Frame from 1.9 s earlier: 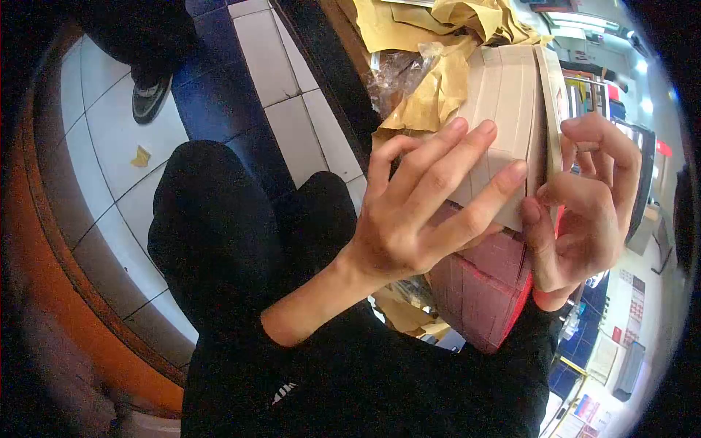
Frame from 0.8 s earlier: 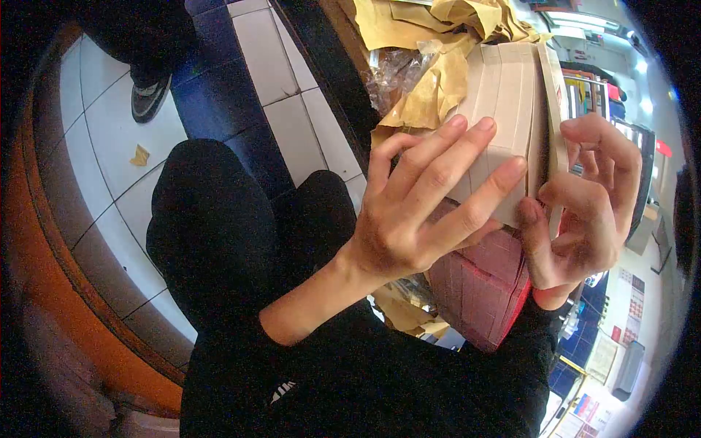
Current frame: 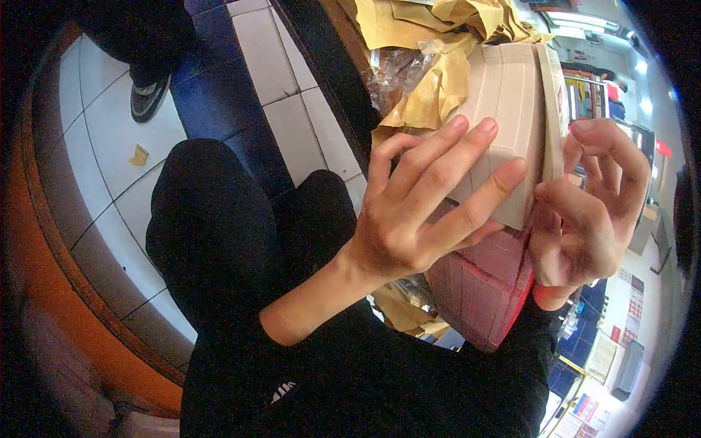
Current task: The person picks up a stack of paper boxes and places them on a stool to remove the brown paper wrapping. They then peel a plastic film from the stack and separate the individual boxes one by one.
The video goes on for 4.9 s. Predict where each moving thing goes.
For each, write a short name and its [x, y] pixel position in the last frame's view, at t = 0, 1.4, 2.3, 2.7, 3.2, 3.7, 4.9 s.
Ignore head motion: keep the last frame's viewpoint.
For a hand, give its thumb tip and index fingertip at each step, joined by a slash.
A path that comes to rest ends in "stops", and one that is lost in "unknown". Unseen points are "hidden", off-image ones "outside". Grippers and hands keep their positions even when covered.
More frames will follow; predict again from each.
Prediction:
left hand: [497, 224]/[507, 165] [488, 212]/[515, 177] [489, 212]/[512, 180] [493, 228]/[505, 175] stops
right hand: [535, 216]/[550, 188] [519, 203]/[548, 185] [524, 201]/[546, 187] [524, 201]/[547, 185] [529, 199]/[548, 183] [530, 218]/[549, 185] [526, 207]/[544, 185]

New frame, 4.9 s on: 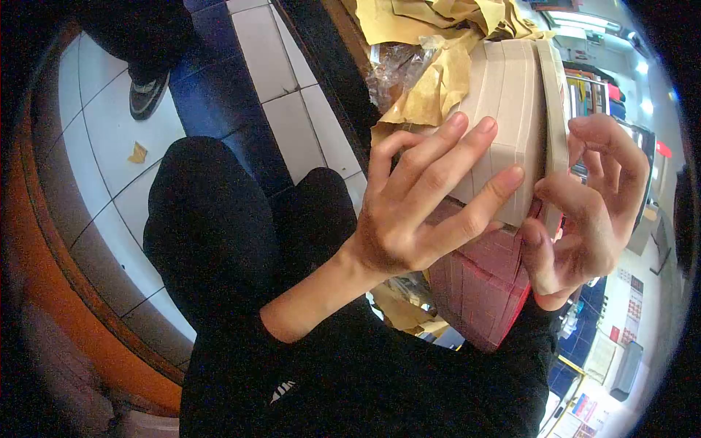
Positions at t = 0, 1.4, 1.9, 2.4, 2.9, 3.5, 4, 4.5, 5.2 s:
left hand: [496, 226]/[505, 171] [491, 213]/[512, 178] [483, 210]/[513, 183] [488, 221]/[506, 177] [483, 211]/[514, 181] [490, 224]/[505, 179] stops

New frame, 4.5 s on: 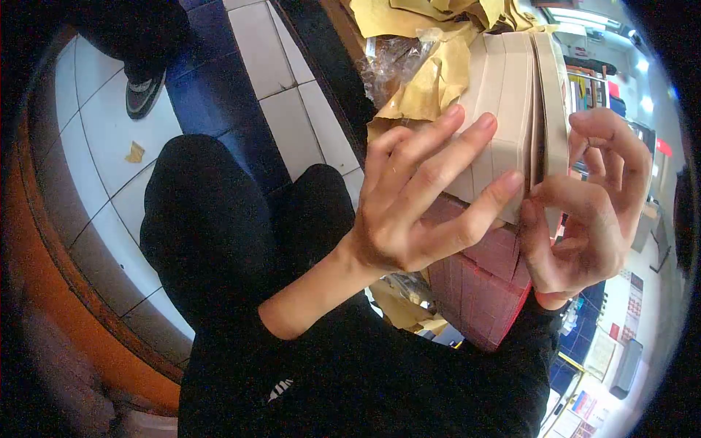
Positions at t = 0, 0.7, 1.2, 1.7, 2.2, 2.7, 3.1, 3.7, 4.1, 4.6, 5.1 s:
right hand: [528, 197]/[546, 183] [528, 200]/[544, 185] [537, 198]/[547, 182] [522, 200]/[542, 183] [533, 195]/[545, 182] [520, 212]/[543, 186] [529, 200]/[547, 183] [516, 201]/[538, 184] [524, 200]/[541, 183] [519, 211]/[542, 186] [529, 203]/[541, 182]

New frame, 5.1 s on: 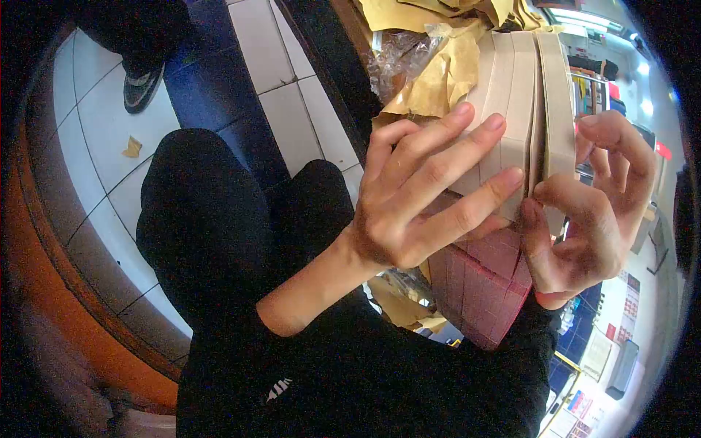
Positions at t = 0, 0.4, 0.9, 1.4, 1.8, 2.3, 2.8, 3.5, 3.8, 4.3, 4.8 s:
left hand: [493, 215]/[511, 176] [493, 218]/[512, 176] [494, 218]/[512, 176] [495, 227]/[510, 175] [496, 219]/[517, 178] [487, 213]/[517, 184] [494, 230]/[506, 179] [494, 228]/[507, 179] [495, 228]/[507, 178] [498, 218]/[516, 182] [497, 229]/[510, 179]

